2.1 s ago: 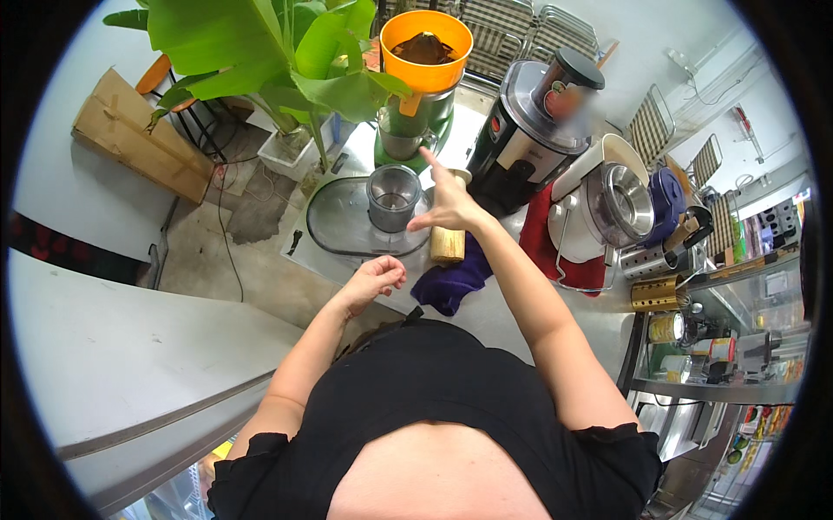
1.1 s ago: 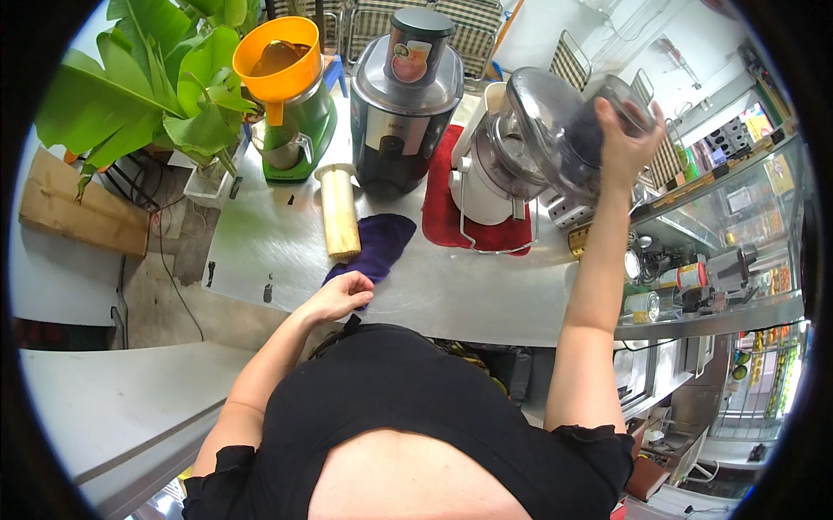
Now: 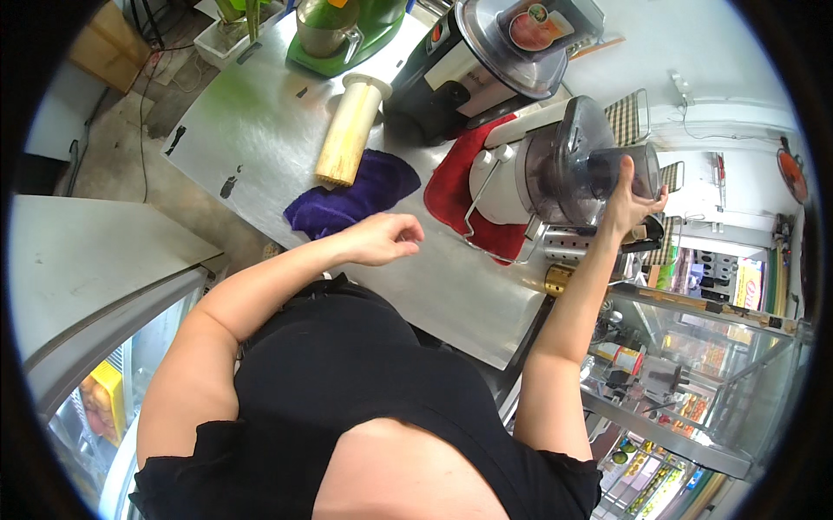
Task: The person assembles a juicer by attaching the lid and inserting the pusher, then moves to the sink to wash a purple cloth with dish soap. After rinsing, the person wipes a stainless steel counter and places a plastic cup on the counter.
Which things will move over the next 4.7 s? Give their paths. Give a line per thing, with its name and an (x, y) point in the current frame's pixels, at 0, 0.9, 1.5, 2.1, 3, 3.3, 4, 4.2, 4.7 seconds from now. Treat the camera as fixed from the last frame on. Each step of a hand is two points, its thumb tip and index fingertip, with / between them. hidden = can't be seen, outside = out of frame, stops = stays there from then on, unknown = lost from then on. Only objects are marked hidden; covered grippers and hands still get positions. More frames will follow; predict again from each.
clear plastic juicer lid: (588, 164) (594, 175) (609, 158) (594, 170) (592, 168) (591, 159) (593, 167) stops
cream cylindrical juicer pusher: (349, 130) (349, 130) (349, 130) (349, 130) (349, 130) (350, 126) (390, 155) (462, 215) (472, 230)
metal juicer locking arm: (492, 252) (557, 220) (568, 182) (580, 170) stops
left hand: (412, 250)/(415, 238) (555, 202)/(552, 199) (563, 171)/(549, 159) (680, 179)/(644, 172) (457, 151)/(464, 138) (363, 135)/(333, 98) (365, 191)/(389, 122) (414, 222)/(448, 167) (417, 245)/(458, 188)
right hand: (625, 158)/(661, 187) (650, 146)/(644, 149) (562, 221)/(645, 190) (582, 213)/(651, 183) (580, 197)/(656, 183) (578, 185)/(655, 179) (480, 217)/(560, 154) (475, 250)/(533, 164) (490, 281)/(548, 197)

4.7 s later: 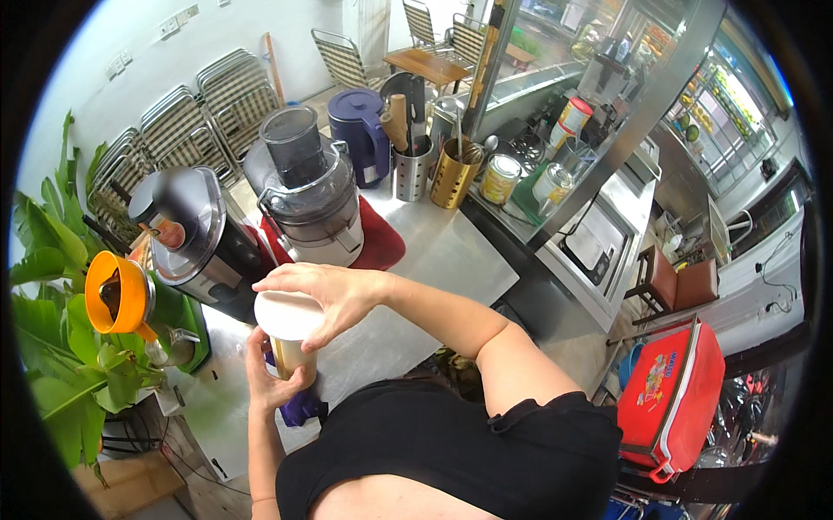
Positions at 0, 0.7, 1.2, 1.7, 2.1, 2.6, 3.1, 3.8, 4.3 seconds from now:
cream cylindrical juicer pusher: (290, 335) (350, 62) (321, 45) (269, 100) (291, 143) stops
purple cloth: (302, 403) (302, 403) (302, 403) (302, 403) (302, 403) (255, 366) (292, 353) (321, 284) (351, 326)
left hand: (304, 370)/(270, 326) (275, 370)/(246, 350) (288, 374)/(263, 355) (296, 379)/(273, 360) (297, 378)/(276, 359) (316, 371)/(301, 353) (298, 346)/(296, 339) (294, 270)/(298, 267) (384, 343)/(377, 309)
right hand: (316, 347)/(257, 285) (456, 17)/(430, 10) outside (283, 44)/(267, 25) (300, 115)/(278, 83) (363, 245)/(369, 248) (330, 312)/(322, 289) (350, 248)/(336, 264) (372, 298)/(363, 285)

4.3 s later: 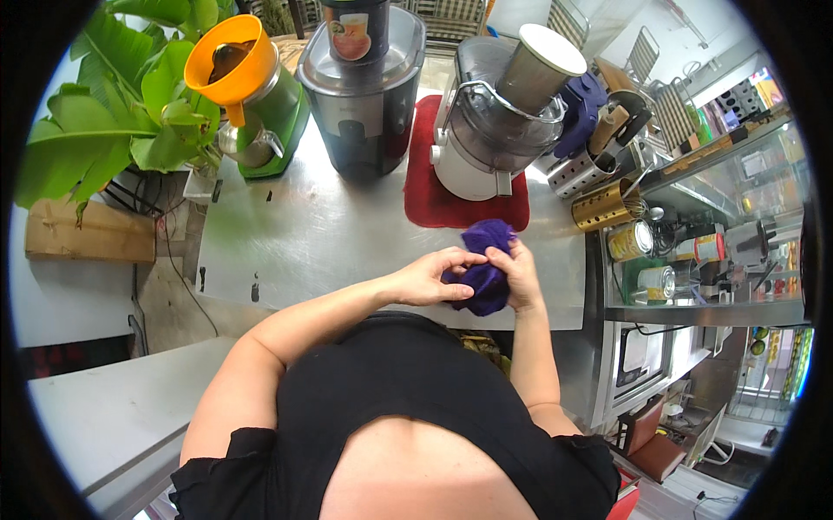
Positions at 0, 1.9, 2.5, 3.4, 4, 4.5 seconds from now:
purple cloth: (483, 268) (523, 481) (541, 511) (632, 486) (698, 437) (729, 404)
left hand: (471, 296)/(485, 262) (348, 373)/(345, 366) (383, 384)/(380, 380) (580, 445)/(579, 438) (665, 401)/(662, 397) (709, 389)/(706, 384)
right hand: (490, 250)/(488, 231) (574, 481)/(570, 470) (577, 518)/(576, 508) (638, 487)/(638, 480) (699, 438)/(699, 433) (728, 410)/(729, 405)

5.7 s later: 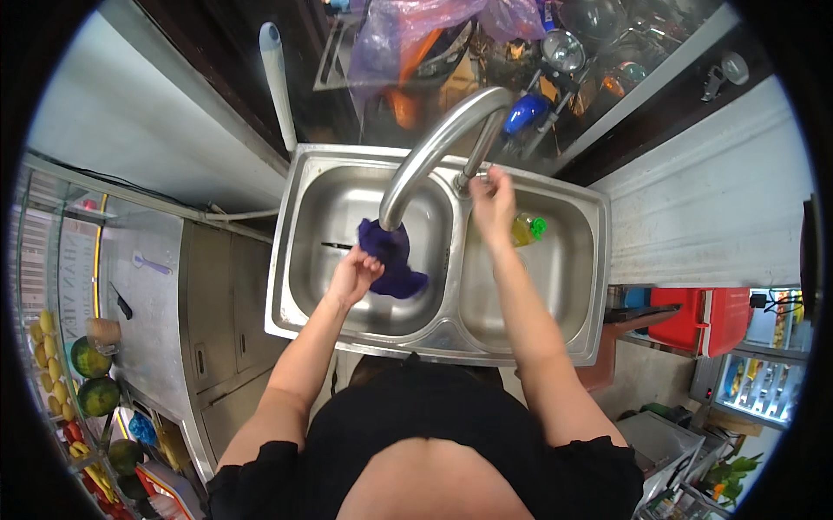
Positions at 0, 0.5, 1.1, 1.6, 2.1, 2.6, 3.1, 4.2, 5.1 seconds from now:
purple cloth: (389, 259) (391, 255) (413, 256) (386, 251) (386, 241) (400, 285) (396, 292) (381, 247) (353, 292)
yellow dish soap bottle: (526, 230) (526, 230) (526, 230) (526, 230) (516, 227) (524, 292) (494, 305) (527, 228) (528, 232)
left hand: (366, 253)/(362, 255) (382, 206)/(387, 215) (341, 235)/(342, 233) (420, 252)/(414, 236) (412, 232)/(406, 215) (440, 291)/(439, 276) (431, 294)/(430, 273) (417, 232)/(419, 219) (345, 296)/(348, 284)
right hand: (474, 180)/(491, 170) (481, 199)/(488, 186) (359, 216)/(360, 210) (500, 261)/(521, 254) (504, 233)/(520, 219) (494, 286)/(499, 260) (461, 301)/(475, 292) (522, 235)/(541, 223) (379, 251)/(388, 260)

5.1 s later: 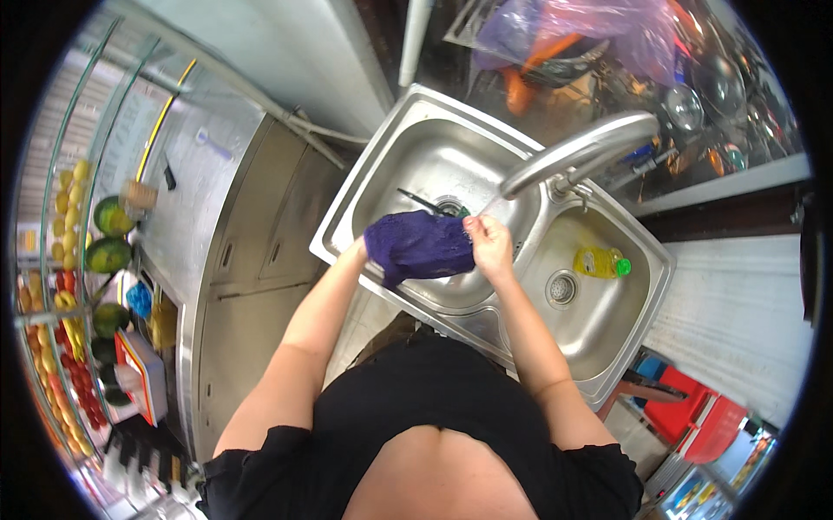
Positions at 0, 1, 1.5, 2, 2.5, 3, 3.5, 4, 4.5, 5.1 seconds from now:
purple cloth: (419, 247) (424, 222) (429, 233) (421, 229) (423, 238) (439, 240) (435, 230) (436, 228) (448, 248) (444, 230)
left hand: (407, 247)/(414, 237) (425, 225)/(439, 219) (415, 235)/(430, 222) (429, 221)/(443, 242) (427, 231)/(446, 239) (451, 273)/(454, 255) (419, 230)/(416, 222) (430, 225)/(444, 232) (446, 257)/(458, 249) (448, 215)/(468, 223)
right hand: (465, 218)/(468, 230) (434, 191)/(437, 206) (467, 212)/(435, 217) (392, 265)/(405, 264) (450, 205)/(451, 222) (475, 223)/(487, 223) (481, 230)/(481, 225) (436, 233)/(441, 238) (476, 224)/(474, 232) (422, 237)/(435, 212)

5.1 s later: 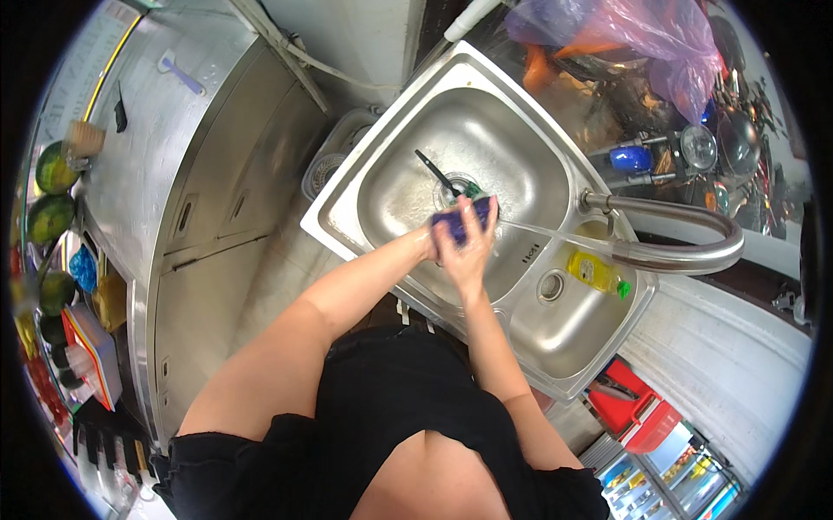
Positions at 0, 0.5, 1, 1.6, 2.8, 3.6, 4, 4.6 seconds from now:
purple cloth: (462, 220) (478, 220) (492, 215) (495, 200) (492, 208) (491, 210) (521, 206) (538, 197)
left hand: (463, 199)/(484, 212) (448, 231)/(456, 214) (502, 236)/(517, 227) (511, 216)/(521, 221) (501, 207)/(514, 214) (493, 185)/(506, 187) (512, 186)/(512, 193) (481, 192)/(480, 187)
right hand: (440, 227)/(462, 201) (548, 201)/(534, 201) (534, 196)/(524, 209) (530, 197)/(523, 206) (516, 195)/(516, 201) (497, 219)/(512, 190) (525, 176)/(521, 176) (576, 188)/(573, 188)

